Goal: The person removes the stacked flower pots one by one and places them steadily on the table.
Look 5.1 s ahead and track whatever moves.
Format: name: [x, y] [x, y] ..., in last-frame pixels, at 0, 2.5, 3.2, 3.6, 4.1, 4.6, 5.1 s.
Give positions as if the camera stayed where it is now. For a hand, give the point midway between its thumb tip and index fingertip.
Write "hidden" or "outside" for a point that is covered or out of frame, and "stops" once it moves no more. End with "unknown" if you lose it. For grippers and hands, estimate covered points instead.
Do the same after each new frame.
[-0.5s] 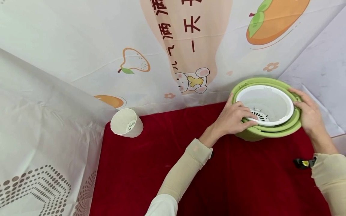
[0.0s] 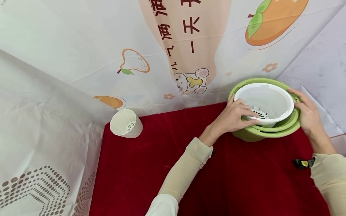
white plastic flower pot with yellow label: [264, 105] [277, 90] [270, 89] [258, 86] [238, 86] [217, 89] [208, 90]
left hand: [260, 121] [271, 105] [263, 103] [249, 100] [232, 101] [213, 102] [207, 105]

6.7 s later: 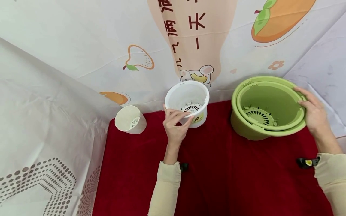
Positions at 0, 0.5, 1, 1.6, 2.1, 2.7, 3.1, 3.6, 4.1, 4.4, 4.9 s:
white plastic flower pot with yellow label: [188, 103] [180, 108] [171, 110] [162, 113] [156, 113] stops
left hand: [191, 115] [183, 118] [175, 120] [165, 121] [159, 121] [158, 121] [159, 121] [158, 120] [159, 117] [166, 115] [186, 112]

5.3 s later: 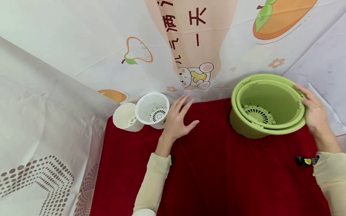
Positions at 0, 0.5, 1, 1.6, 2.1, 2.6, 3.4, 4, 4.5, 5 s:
left hand: [196, 111] [210, 111] [223, 112] [235, 112] [244, 113] [248, 115] [250, 118] stops

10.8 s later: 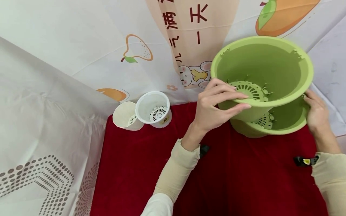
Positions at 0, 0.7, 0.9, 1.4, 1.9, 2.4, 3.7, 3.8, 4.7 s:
medium green plastic flower pot: [260, 80] [228, 82] [221, 82] [213, 83] [204, 86] [202, 91] [200, 103] [200, 103] [201, 106]
left hand: [248, 103] [218, 104] [213, 105] [205, 104] [197, 107] [197, 111] [200, 119] [200, 119] [202, 123]

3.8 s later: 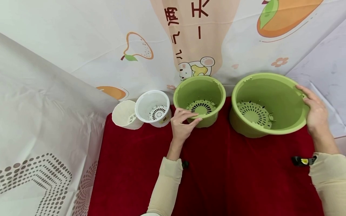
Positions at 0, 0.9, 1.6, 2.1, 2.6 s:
right hand: [305, 90] [305, 89] [305, 90] [307, 89] [297, 87]

